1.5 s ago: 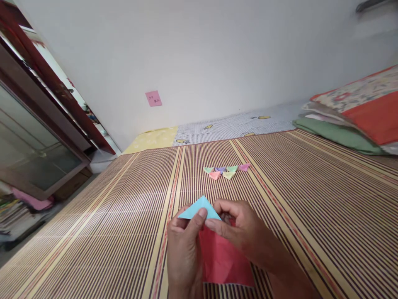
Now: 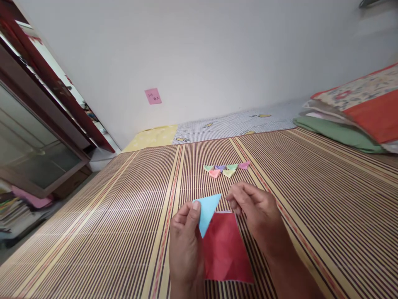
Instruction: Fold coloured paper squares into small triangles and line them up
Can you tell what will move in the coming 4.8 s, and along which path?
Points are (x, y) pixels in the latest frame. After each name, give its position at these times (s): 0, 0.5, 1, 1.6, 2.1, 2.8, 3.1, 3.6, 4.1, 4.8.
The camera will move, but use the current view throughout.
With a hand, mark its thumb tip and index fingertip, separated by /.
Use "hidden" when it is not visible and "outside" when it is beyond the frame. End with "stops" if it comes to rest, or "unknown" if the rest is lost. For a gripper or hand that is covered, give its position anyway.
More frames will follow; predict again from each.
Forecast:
light blue origami paper: (207, 211) (204, 211) (215, 212) (211, 217) (205, 217) (191, 207) (192, 204) (187, 205) (192, 205) (198, 203)
left hand: (202, 202)/(199, 209) (198, 204)/(196, 200) (204, 204)/(209, 218) (205, 206)/(215, 210) (205, 203)/(203, 204) (185, 198)/(189, 197) (193, 200)/(193, 200) (188, 200)/(185, 204) (195, 201)/(190, 205) (190, 200)/(193, 203)
right hand: (231, 187)/(229, 205) (207, 210)/(208, 213) (213, 208)/(207, 211) (213, 204)/(204, 206) (214, 211)/(195, 203) (200, 211)/(204, 219) (203, 208)/(208, 216) (196, 214)/(198, 216) (203, 204)/(203, 215) (207, 200)/(206, 202)

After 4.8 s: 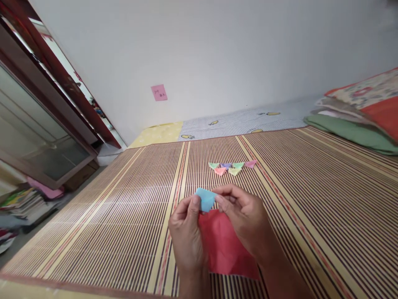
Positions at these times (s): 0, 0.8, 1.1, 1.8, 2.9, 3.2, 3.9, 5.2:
light blue origami paper: (206, 200) (209, 201) (210, 205) (202, 204) (212, 215) (219, 195) (213, 206) (210, 203)
left hand: (198, 197)/(201, 200) (205, 199)/(202, 200) (203, 198)/(205, 199) (198, 200)/(202, 211) (207, 201)/(205, 221) (211, 199)/(205, 198) (210, 203)/(205, 198) (207, 212)/(206, 201)
right hand: (215, 197)/(214, 199) (217, 197)/(222, 203) (217, 196)/(219, 193) (211, 199)/(213, 210) (210, 210)/(220, 221) (217, 191)/(218, 197) (214, 197)/(213, 209) (222, 204)/(213, 197)

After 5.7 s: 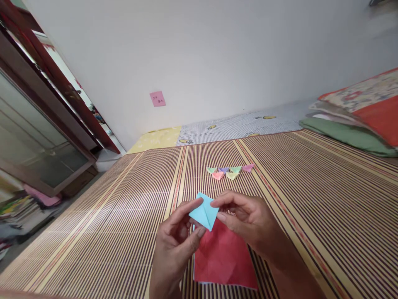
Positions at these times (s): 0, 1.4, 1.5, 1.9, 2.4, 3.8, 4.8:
light blue origami paper: (205, 212) (210, 214) (209, 212) (208, 218) (206, 225) (209, 228) (212, 218)
left hand: (205, 226)/(200, 202) (209, 215)/(214, 208) (209, 215)/(210, 207) (196, 207)/(199, 205) (197, 207)/(197, 220) (204, 214)/(208, 221) (211, 212)/(210, 218)
right hand: (218, 213)/(211, 208) (210, 211)/(209, 218) (210, 210)/(210, 218) (207, 213)/(209, 221) (204, 218)/(205, 227) (209, 216)/(208, 224) (218, 205)/(219, 213)

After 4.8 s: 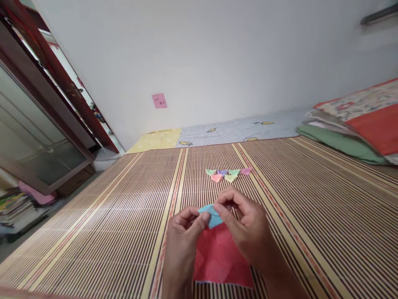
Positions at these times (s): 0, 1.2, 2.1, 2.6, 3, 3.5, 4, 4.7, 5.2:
light blue origami paper: (211, 216) (209, 214) (226, 223) (223, 222) (217, 206) (208, 200) (212, 197) (208, 206) (207, 208)
left hand: (211, 211)/(210, 216) (209, 205)/(207, 214) (218, 215)/(218, 225) (218, 215)/(216, 225) (216, 211)/(213, 223) (210, 208)/(211, 218) (210, 205)/(216, 216) (206, 208)/(209, 211) (200, 213)/(205, 212)
right hand: (217, 204)/(218, 212) (283, 192)/(260, 177) (223, 202)/(231, 220) (219, 201)/(232, 222) (217, 209)/(215, 215) (233, 191)/(234, 203) (226, 200)/(222, 191) (214, 207)/(212, 213) (216, 213)/(206, 209)

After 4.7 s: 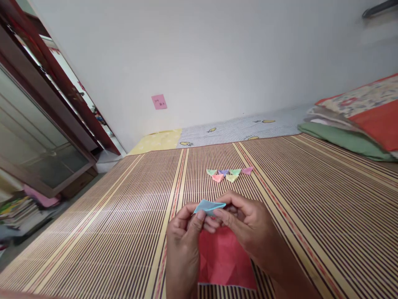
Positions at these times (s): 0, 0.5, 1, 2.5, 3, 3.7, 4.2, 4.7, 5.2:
light blue origami paper: (209, 208) (207, 210) (208, 216) (205, 210) (204, 207) (205, 208) (209, 211) (206, 215) (205, 213)
left hand: (206, 210)/(210, 212) (200, 215)/(206, 214) (200, 217)/(209, 212) (198, 216)/(203, 210) (197, 212)/(200, 216) (200, 211)/(199, 207) (217, 214)/(218, 218) (214, 215)/(217, 219) (209, 213)/(207, 222)
right hand: (214, 209)/(212, 214) (216, 215)/(206, 211) (218, 218)/(205, 210) (216, 219)/(210, 213) (210, 208)/(212, 219) (210, 206)/(213, 211) (215, 202)/(215, 213) (212, 212)/(209, 215) (211, 211)/(210, 218)

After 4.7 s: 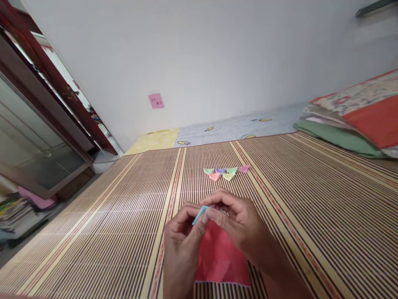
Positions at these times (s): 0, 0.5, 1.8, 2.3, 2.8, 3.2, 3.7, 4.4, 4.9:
light blue origami paper: (201, 214) (199, 213) (196, 207) (200, 208) (205, 213) (212, 216) (204, 209) stops
left hand: (209, 214)/(211, 218) (203, 213)/(202, 221) (194, 208)/(191, 215) (195, 209)/(195, 213) (196, 208)/(198, 214) (207, 208)/(207, 221) (199, 207)/(196, 210) (205, 207)/(209, 204) (202, 206)/(203, 205)
right hand: (207, 211)/(204, 215) (206, 210)/(205, 217) (199, 218)/(208, 230) (202, 213)/(211, 228) (205, 213)/(215, 228) (214, 198)/(223, 218) (208, 209)/(208, 212) (214, 205)/(199, 210) (210, 202)/(210, 210)

